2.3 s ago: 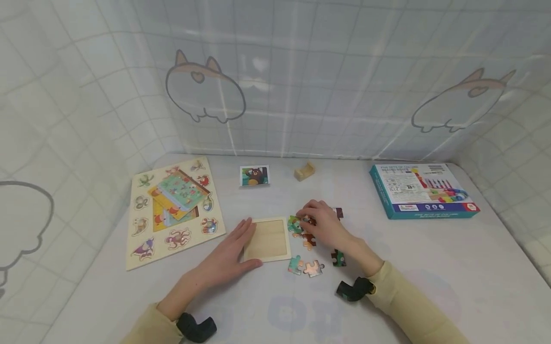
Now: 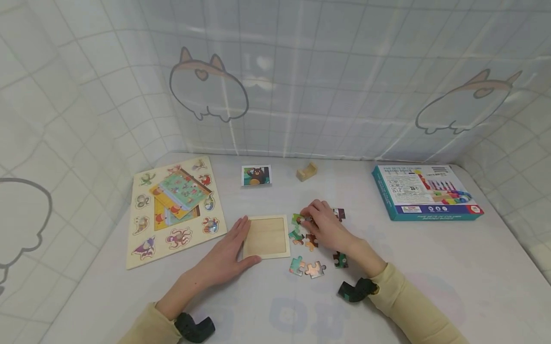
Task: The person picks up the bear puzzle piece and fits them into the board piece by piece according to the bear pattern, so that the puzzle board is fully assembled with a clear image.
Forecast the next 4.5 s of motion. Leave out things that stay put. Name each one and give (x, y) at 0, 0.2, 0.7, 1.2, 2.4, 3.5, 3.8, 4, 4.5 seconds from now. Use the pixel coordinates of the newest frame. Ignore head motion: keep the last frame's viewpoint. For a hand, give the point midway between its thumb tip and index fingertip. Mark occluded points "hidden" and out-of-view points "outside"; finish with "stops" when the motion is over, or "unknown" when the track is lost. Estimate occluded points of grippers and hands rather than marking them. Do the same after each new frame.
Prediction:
leaf-green corner puzzle piece: (297, 219) (297, 219) (295, 217) (279, 221) (255, 226) stops
right hand: (293, 221) (294, 221) (292, 219) (275, 223) (250, 226) stops

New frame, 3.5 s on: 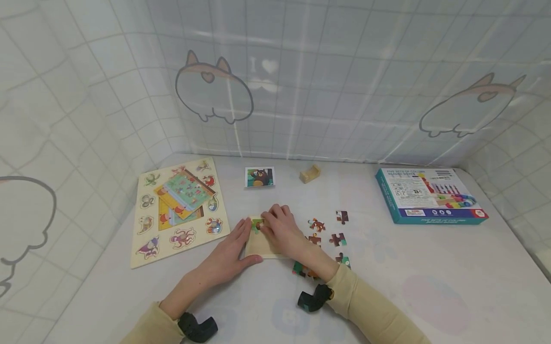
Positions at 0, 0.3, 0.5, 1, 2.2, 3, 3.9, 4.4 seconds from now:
right hand: (252, 225) (252, 225) (253, 224) (253, 224) (253, 224) (253, 224) (307, 222) (315, 226)

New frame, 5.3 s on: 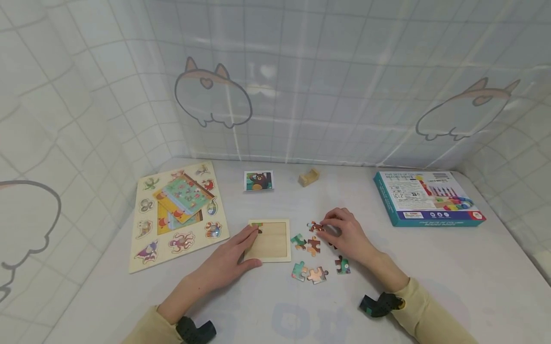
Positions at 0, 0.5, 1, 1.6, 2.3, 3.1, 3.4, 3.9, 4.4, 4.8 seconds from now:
brown bear-face puzzle piece: (316, 227) (316, 227) (315, 228) (305, 223) (269, 223) stops
right hand: (312, 232) (312, 232) (312, 231) (302, 229) (264, 227) stops

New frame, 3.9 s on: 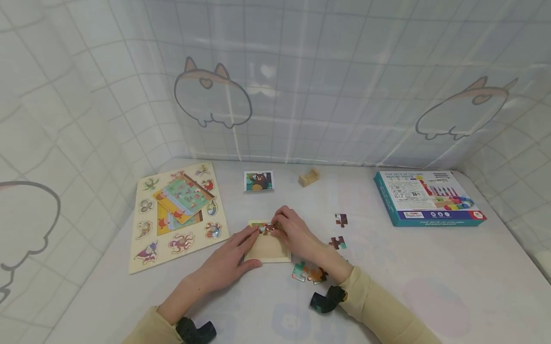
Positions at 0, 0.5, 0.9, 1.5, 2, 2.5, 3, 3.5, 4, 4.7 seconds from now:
right hand: (264, 230) (263, 230) (262, 230) (263, 231) (263, 230) (266, 228) (266, 228) (269, 231) (302, 221) (337, 218)

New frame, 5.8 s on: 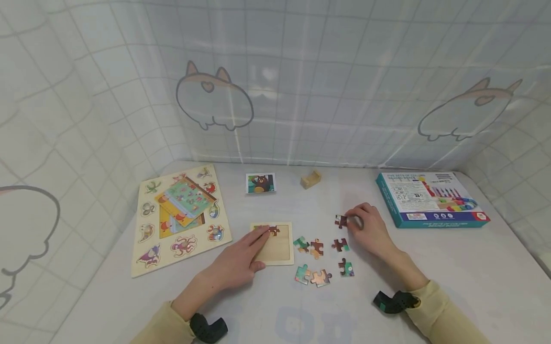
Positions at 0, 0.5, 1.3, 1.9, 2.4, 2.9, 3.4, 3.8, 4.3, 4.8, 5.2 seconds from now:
dark brown corner puzzle piece: (341, 221) (339, 220) (338, 220) (326, 219) (296, 226) (281, 228) stops
right hand: (341, 222) (339, 225) (338, 223) (325, 223) (293, 230) (277, 229) stops

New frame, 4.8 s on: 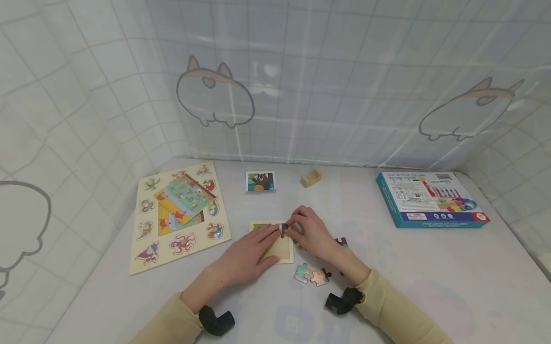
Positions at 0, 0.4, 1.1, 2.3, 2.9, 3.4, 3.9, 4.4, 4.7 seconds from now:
left hand: (271, 246) (272, 247) (272, 246) (269, 248) (269, 249) (269, 249) (269, 249) (269, 248) (259, 247)
right hand: (278, 231) (278, 232) (279, 232) (298, 236) (297, 242) (295, 246) (297, 242) stops

